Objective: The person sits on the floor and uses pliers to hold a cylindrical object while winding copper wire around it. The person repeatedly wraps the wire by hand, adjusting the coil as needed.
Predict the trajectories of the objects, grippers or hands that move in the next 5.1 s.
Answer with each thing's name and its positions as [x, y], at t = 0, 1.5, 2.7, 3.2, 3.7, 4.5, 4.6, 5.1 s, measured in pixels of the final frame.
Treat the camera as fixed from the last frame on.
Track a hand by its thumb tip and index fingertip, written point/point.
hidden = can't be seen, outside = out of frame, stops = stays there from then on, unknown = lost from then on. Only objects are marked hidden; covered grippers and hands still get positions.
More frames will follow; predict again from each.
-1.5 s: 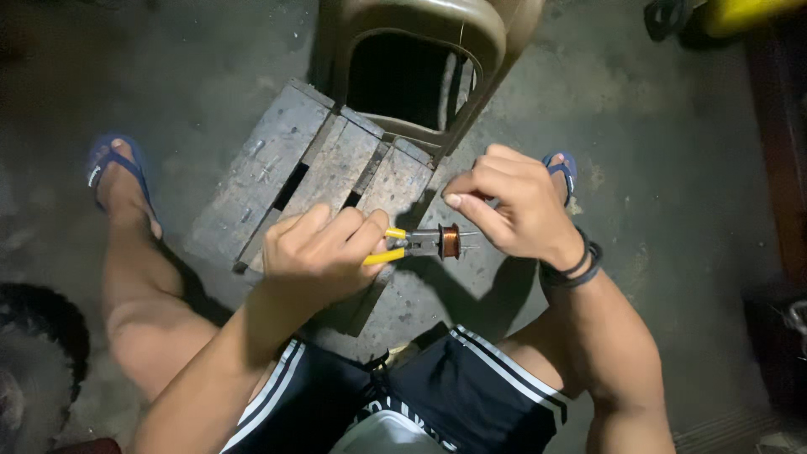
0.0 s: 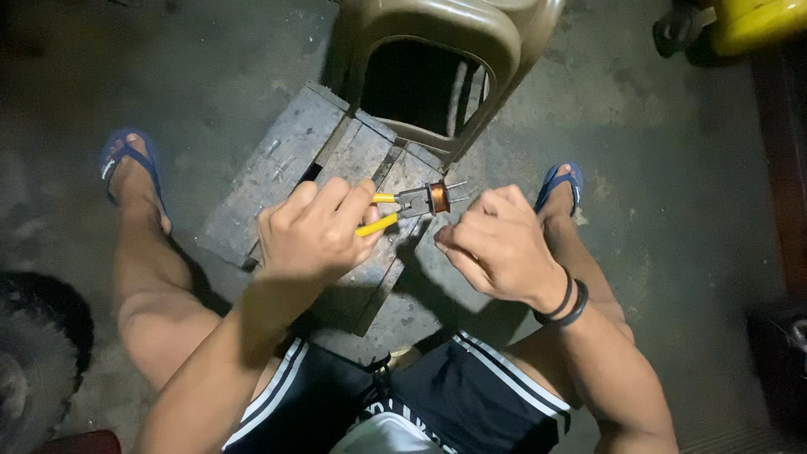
yellow-handled pliers: [393, 208] [407, 229] [401, 208] [417, 244] [387, 197] [417, 251] [407, 238] [394, 199]
small spool with copper coil: [438, 197] [445, 225] [442, 197] [464, 245] [430, 183] [466, 255] [457, 236] [438, 186]
thin copper wire strand: [436, 237] [448, 220] [447, 223] [460, 202] [431, 233] [451, 215] [447, 217] [438, 228]
left hand: [365, 204]/[359, 193] [394, 226]/[381, 213] [378, 213]/[369, 200] [396, 233]/[391, 223] [354, 194]/[351, 184] [403, 247]/[390, 230] [393, 238]/[377, 218] [369, 197]/[362, 182]
right hand: [439, 245]/[449, 245] [456, 222]/[459, 227] [455, 234]/[458, 232] [462, 202]/[459, 203] [437, 237]/[433, 239] [453, 215]/[448, 218] [460, 224]/[443, 223] [445, 232]/[443, 234]

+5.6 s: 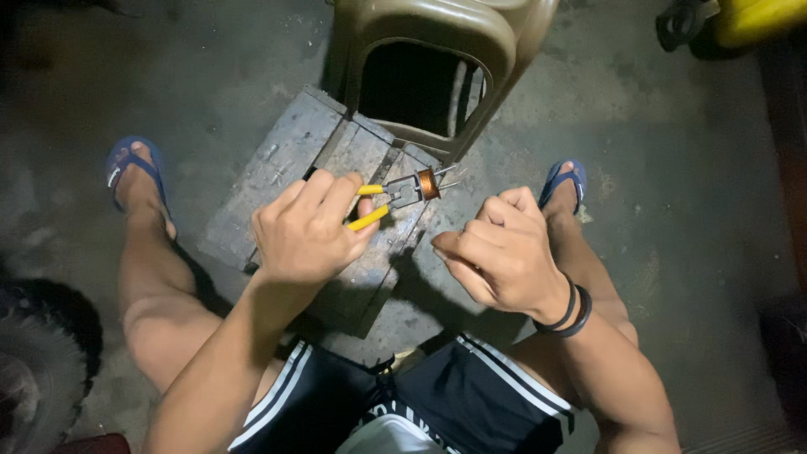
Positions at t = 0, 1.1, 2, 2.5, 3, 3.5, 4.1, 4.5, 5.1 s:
yellow-handled pliers: [385, 199] [379, 194] [411, 266] [420, 273] [369, 214] [369, 193] [384, 205] [407, 232] [384, 223]
small spool with copper coil: [427, 184] [421, 175] [464, 270] [470, 278] [419, 204] [411, 181] [426, 194] [448, 231] [433, 215]
thin copper wire strand: [432, 243] [430, 247] [444, 178] [466, 156] [421, 231] [428, 254] [425, 266] [450, 221] [444, 226]
left hand: [364, 198]/[355, 185] [367, 203]/[354, 187] [390, 248]/[383, 241] [397, 259]/[387, 249] [352, 213]/[338, 197] [347, 198]/[340, 180] [361, 207]/[354, 192] [388, 231]/[376, 214] [371, 220]/[357, 205]
right hand: [442, 249]/[440, 249] [440, 250]/[436, 254] [448, 178]/[445, 183] [468, 154]/[465, 155] [425, 234]/[448, 241] [436, 263]/[440, 261] [439, 274]/[440, 274] [465, 222]/[462, 223] [440, 224]/[441, 229]

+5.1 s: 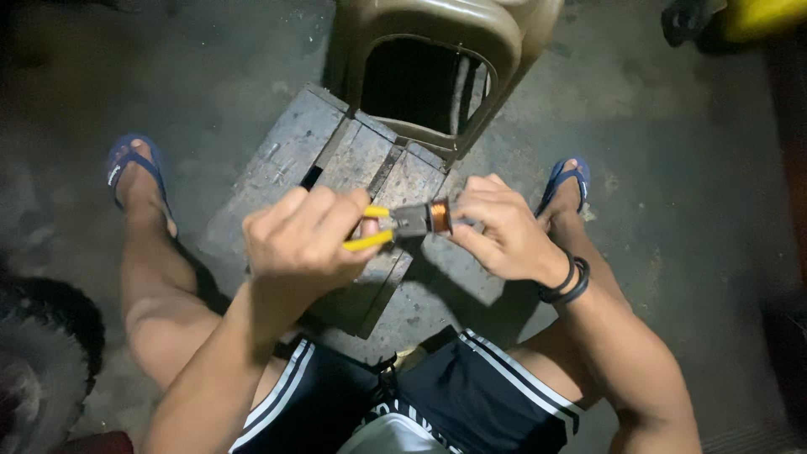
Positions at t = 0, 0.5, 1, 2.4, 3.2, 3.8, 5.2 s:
yellow-handled pliers: [388, 224] [390, 213] [405, 245] [409, 245] [410, 254] [391, 217] [406, 245]
small spool with copper coil: [439, 217] [434, 204] [454, 246] [456, 246] [458, 257] [434, 209] [451, 245]
thin copper wire strand: [449, 227] [439, 232] [449, 201] [450, 217] [452, 208] [439, 235] [445, 219]
left hand: [376, 221]/[361, 206] [368, 209]/[357, 198] [382, 237]/[373, 222] [388, 239]/[379, 222] [390, 240]/[381, 230] [366, 212]/[356, 204] [389, 240]/[377, 223]
right hand: [445, 225]/[446, 230] [446, 243]/[454, 240] [450, 202]/[448, 206] [456, 216]/[453, 220] [457, 208]/[454, 212] [449, 239]/[461, 248] [454, 223]/[463, 226]

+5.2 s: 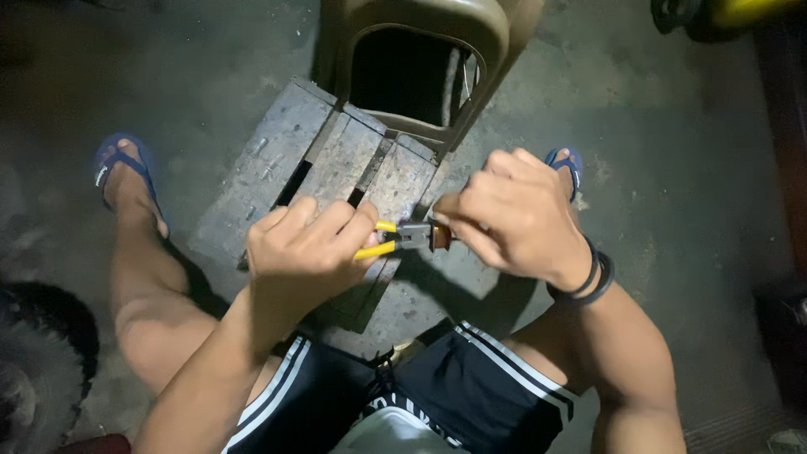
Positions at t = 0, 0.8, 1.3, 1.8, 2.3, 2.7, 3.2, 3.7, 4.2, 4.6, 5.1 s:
yellow-handled pliers: [395, 237] [383, 212] [395, 240] [374, 204] [397, 239] [390, 234] [378, 203] [399, 237] [387, 219] [384, 205] [403, 243]
small spool with copper coil: [440, 236] [425, 201] [443, 237] [416, 191] [442, 239] [439, 229] [421, 187] [445, 234] [433, 210] [426, 191] [449, 243]
thin copper wire strand: [434, 209] [432, 227] [434, 203] [421, 228] [437, 216] [433, 208] [422, 223] [440, 206] [439, 224] [433, 221] [441, 194]
left hand: [377, 232]/[365, 216] [355, 212]/[345, 204] [376, 234]/[364, 219] [348, 205]/[336, 193] [382, 232]/[368, 216] [373, 230]/[360, 212] [358, 203]/[346, 189] [378, 237]/[367, 220] [359, 209]/[356, 200] [361, 203]/[352, 190] [383, 234]/[371, 222]
right hand: [443, 213]/[452, 216] [440, 234]/[456, 240] [438, 200]/[434, 210] [429, 234]/[429, 234] [443, 211]/[447, 217] [436, 210]/[430, 219] [425, 225]/[427, 227] [447, 206]/[454, 209] [434, 217]/[443, 228] [440, 221]/[441, 228] [443, 190]/[440, 196]

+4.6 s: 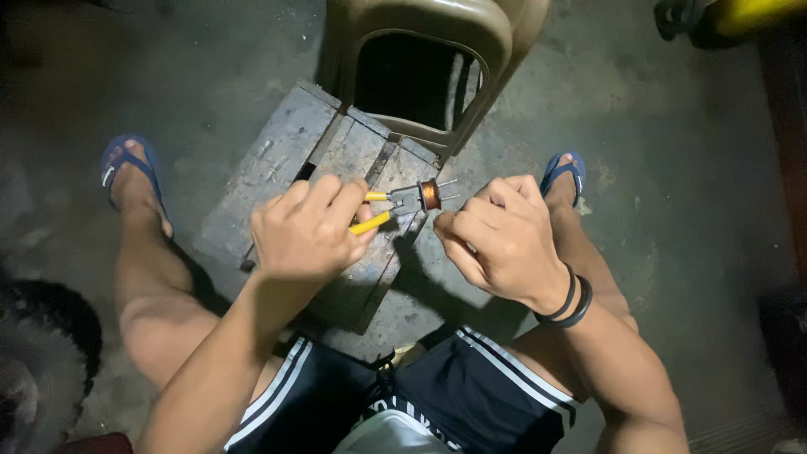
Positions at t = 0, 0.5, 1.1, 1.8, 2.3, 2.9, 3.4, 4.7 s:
yellow-handled pliers: [387, 207] [405, 245] [388, 214] [393, 227] [394, 224] [391, 239] [395, 224] [399, 221]
small spool with copper coil: [429, 194] [451, 246] [432, 204] [443, 220] [441, 215] [441, 234] [439, 217] [441, 213]
thin copper wire strand: [435, 223] [444, 197] [440, 229] [452, 218] [444, 230] [450, 222] [448, 227] [446, 217]
left hand: [364, 205]/[355, 192] [386, 236]/[373, 224] [363, 220]/[354, 199] [365, 224]/[357, 210] [371, 222]/[361, 204] [395, 244]/[355, 221] [367, 205]/[364, 200] [376, 218]/[369, 205]
right hand: [442, 224]/[443, 231] [445, 193]/[443, 199] [447, 237]/[446, 235] [446, 219]/[449, 229] [449, 243]/[463, 245] [452, 228]/[458, 239] [449, 218]/[463, 228] [451, 217]/[449, 218]

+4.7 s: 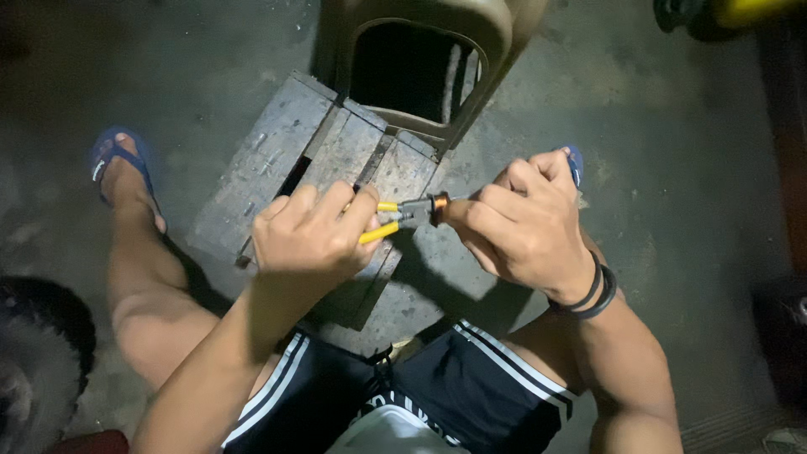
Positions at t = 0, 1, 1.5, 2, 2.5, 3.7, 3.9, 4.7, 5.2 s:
yellow-handled pliers: [396, 217] [385, 199] [400, 231] [382, 200] [403, 239] [395, 241] [380, 216] [398, 238] [384, 207]
small spool with copper coil: [439, 208] [430, 189] [449, 230] [428, 187] [453, 237] [448, 237] [432, 207] [450, 233] [430, 197]
thin copper wire strand: [444, 212] [437, 223] [444, 192] [435, 227] [447, 185] [437, 206] [431, 230] [436, 199] [439, 236]
left hand: [372, 214]/[365, 201] [357, 206]/[349, 185] [377, 225]/[366, 210] [346, 189]/[339, 187] [374, 227]/[365, 216] [364, 217]/[359, 218] [337, 205]/[340, 206] [357, 209]/[362, 219] [369, 206]/[349, 190]
right hand: [449, 212]/[448, 213] [445, 222]/[444, 227] [451, 190]/[449, 198] [439, 228]/[441, 230] [452, 183]/[444, 190] [447, 205]/[441, 213] [433, 229]/[462, 238] [442, 200]/[443, 211] [448, 248]/[445, 243]

